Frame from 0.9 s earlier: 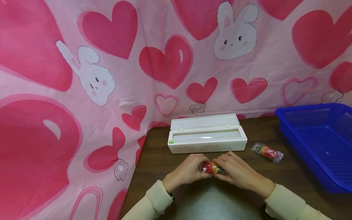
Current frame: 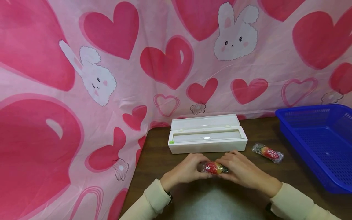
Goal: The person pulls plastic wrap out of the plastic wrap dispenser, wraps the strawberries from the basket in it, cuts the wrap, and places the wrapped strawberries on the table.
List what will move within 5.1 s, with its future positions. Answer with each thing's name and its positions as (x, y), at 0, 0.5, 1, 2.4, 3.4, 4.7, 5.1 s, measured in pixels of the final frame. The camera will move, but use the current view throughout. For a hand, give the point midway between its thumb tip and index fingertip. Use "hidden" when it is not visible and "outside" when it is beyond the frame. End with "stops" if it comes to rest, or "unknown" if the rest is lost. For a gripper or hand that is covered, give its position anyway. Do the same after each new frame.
plastic-wrapped strawberry: (214, 168) (221, 165) (242, 160) (271, 162) (272, 162) (262, 157) (262, 157)
left hand: (213, 173) (207, 169) (189, 155) (185, 148) (236, 147) (182, 139) (182, 139)
right hand: (217, 173) (225, 169) (245, 165) (276, 170) (276, 166) (232, 134) (233, 134)

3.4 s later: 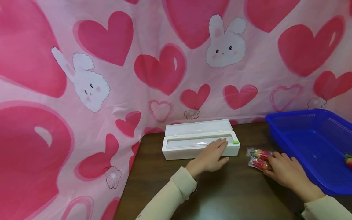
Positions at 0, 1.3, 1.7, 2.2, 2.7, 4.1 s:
plastic-wrapped strawberry: (262, 164) (252, 159) stops
sheet of clear plastic wrap: hidden hidden hidden hidden (200, 141) (198, 133)
left hand: (228, 150) (176, 144) (176, 144) (174, 140) (174, 136) (159, 135)
right hand: (267, 169) (225, 138) (226, 138) (227, 136) (227, 131) (240, 132)

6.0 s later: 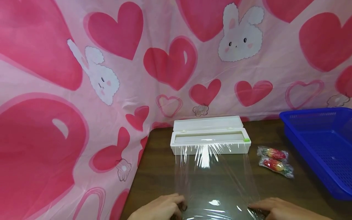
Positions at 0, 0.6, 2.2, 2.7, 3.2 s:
left hand: outside (207, 176) (198, 178) (198, 178) (200, 165)
right hand: outside (218, 178) unknown

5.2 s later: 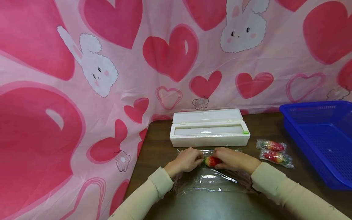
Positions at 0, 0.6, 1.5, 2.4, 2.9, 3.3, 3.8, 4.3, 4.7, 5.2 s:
sheet of clear plastic wrap: (212, 172) (213, 170) (214, 166) (213, 159) stops
left hand: (203, 163) (191, 185) (184, 180) (182, 159) (181, 156) (180, 160) (182, 163) (186, 166) (189, 163) (185, 166)
right hand: (214, 167) (238, 179) (254, 186) (250, 161) (245, 156) (244, 159) (246, 162) (248, 165) (242, 156) (245, 163)

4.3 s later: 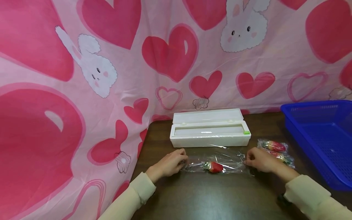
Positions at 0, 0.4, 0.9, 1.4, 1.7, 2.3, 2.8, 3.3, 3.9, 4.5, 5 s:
red strawberry with green leaves: (215, 167) (214, 167) (213, 166) (213, 168) (214, 167) (214, 164) (213, 155) stops
sheet of clear plastic wrap: (215, 162) (215, 162) (214, 161) (214, 163) (214, 162) (214, 160) (212, 154) (213, 155) (212, 153) (216, 155) (216, 155)
left hand: (186, 166) (189, 164) (185, 167) (185, 173) (183, 171) (182, 163) (181, 154) (199, 156) (183, 156) (202, 143) (238, 134)
right hand: (249, 165) (242, 156) (245, 164) (242, 178) (245, 176) (246, 165) (243, 155) (227, 154) (240, 157) (247, 131) (242, 134)

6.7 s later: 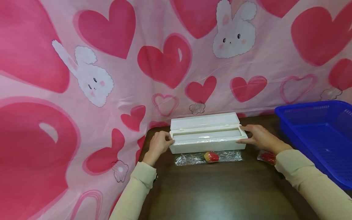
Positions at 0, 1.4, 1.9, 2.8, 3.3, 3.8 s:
red strawberry with green leaves: (211, 157) (211, 156) (210, 156) (216, 174) (215, 173) (215, 168)
sheet of clear plastic wrap: (209, 158) (209, 156) (209, 156) (212, 169) stops
left hand: (173, 142) (182, 161) (183, 164) (184, 182) (185, 175) (185, 167)
right hand: (240, 135) (241, 159) (236, 161) (246, 182) (247, 177) (244, 169)

